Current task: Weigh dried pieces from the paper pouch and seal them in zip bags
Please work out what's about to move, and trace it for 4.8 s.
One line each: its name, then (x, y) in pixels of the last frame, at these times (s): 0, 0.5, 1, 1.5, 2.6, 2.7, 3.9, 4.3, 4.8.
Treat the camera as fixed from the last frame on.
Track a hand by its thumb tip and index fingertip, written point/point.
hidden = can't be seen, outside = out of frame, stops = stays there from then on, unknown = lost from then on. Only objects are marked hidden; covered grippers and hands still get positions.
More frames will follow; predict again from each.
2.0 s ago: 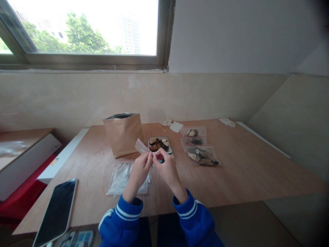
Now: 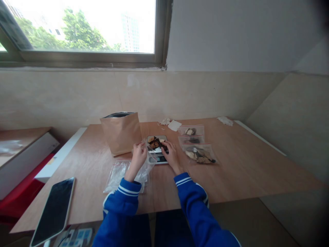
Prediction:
clear zip bag with red seal: (148, 157) (144, 163) (145, 164) (147, 163) (146, 160) (146, 160) (144, 161) (141, 160) (141, 160)
bunch of brown dried pieces: (153, 144) (153, 144) (153, 144) (153, 144) (152, 145) (152, 145) (149, 142) (140, 155) hidden
left hand: (144, 148)/(146, 145) (141, 156)/(142, 154) (139, 160)/(141, 161) (141, 158)/(144, 156) (140, 157)/(141, 155) (140, 157)/(140, 155) (139, 157)/(139, 155) (134, 159)/(134, 157) (135, 159)/(134, 157)
right hand: (163, 148)/(162, 143) (165, 147)/(163, 144) (163, 148)/(161, 143) (163, 139)/(163, 140) (149, 148)/(150, 139) (150, 147)/(150, 139) (149, 138)/(144, 137) (145, 151)/(144, 149) (147, 153)/(144, 147)

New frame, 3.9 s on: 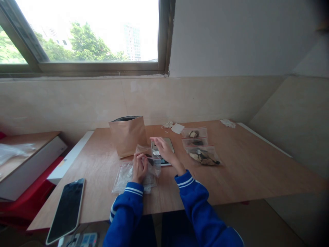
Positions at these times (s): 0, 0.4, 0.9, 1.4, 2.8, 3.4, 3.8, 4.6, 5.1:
bunch of brown dried pieces: (155, 144) (146, 157) hidden hidden hidden hidden hidden hidden hidden
dark round dried piece: hidden (165, 146) (165, 146) (152, 137) hidden hidden hidden hidden hidden
dark brown dried strip: hidden (164, 150) (164, 150) hidden (159, 140) (144, 155) (144, 155) (145, 155) hidden
small brown dried slice: hidden (159, 143) (159, 143) (159, 143) (159, 143) (159, 143) (157, 144) (154, 142) (149, 152)
right hand: (155, 140)/(150, 139) (150, 153)/(149, 151) (152, 155)/(148, 149) (154, 138)/(154, 136) (155, 140)/(153, 138) (139, 144)/(138, 139) (157, 145)/(155, 141) (153, 143)/(151, 139) (150, 146)/(148, 149)

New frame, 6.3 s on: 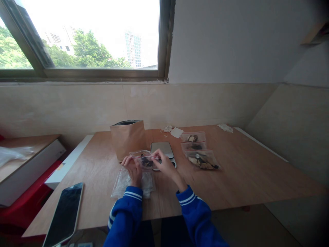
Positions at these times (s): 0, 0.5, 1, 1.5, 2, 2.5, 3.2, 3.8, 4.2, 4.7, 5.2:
clear zip bag with red seal: (145, 163) (153, 165) (157, 165) (159, 167) stops
left hand: (136, 161)/(132, 157) (144, 160)/(145, 158) (147, 158)/(147, 160) (148, 159)/(148, 159) (147, 159)/(147, 162) (147, 159)/(147, 160) stops
right hand: (151, 158)/(153, 158) (163, 157)/(160, 153) (170, 157)/(167, 157) (171, 158)/(170, 158) (176, 158)/(171, 159) (173, 158)/(170, 158) (175, 158)/(172, 158) stops

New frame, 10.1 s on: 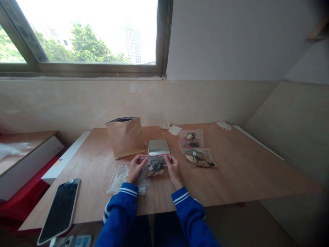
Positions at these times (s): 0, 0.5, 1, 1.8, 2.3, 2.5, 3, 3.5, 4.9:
left hand: (148, 159)/(147, 158) (147, 158)/(146, 159) (148, 159)/(147, 160) (148, 160)/(147, 160) (150, 161)/(149, 161) stops
right hand: (166, 156)/(164, 157) (163, 157)/(161, 156) (163, 157)/(162, 157) (162, 157)/(161, 158) (158, 160)/(157, 161) (158, 160)/(157, 161) (158, 159)/(158, 155) (156, 160)/(154, 163) (160, 161)/(159, 165)

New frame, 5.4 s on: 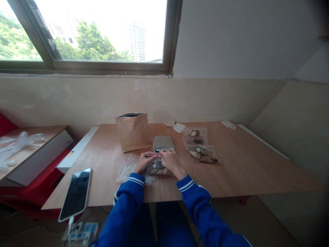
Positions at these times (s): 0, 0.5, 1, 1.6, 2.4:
clear zip bag with red seal: (159, 165) (160, 165) (160, 164) (161, 163) (205, 159)
left hand: (157, 156)/(157, 155) (157, 156)/(157, 156) (153, 151)/(155, 156) (148, 148)/(153, 154) (148, 149)/(151, 156)
right hand: (160, 155)/(160, 157) (161, 156)/(162, 158) (166, 155)/(167, 157) (173, 156)/(172, 160) (218, 150)/(217, 152)

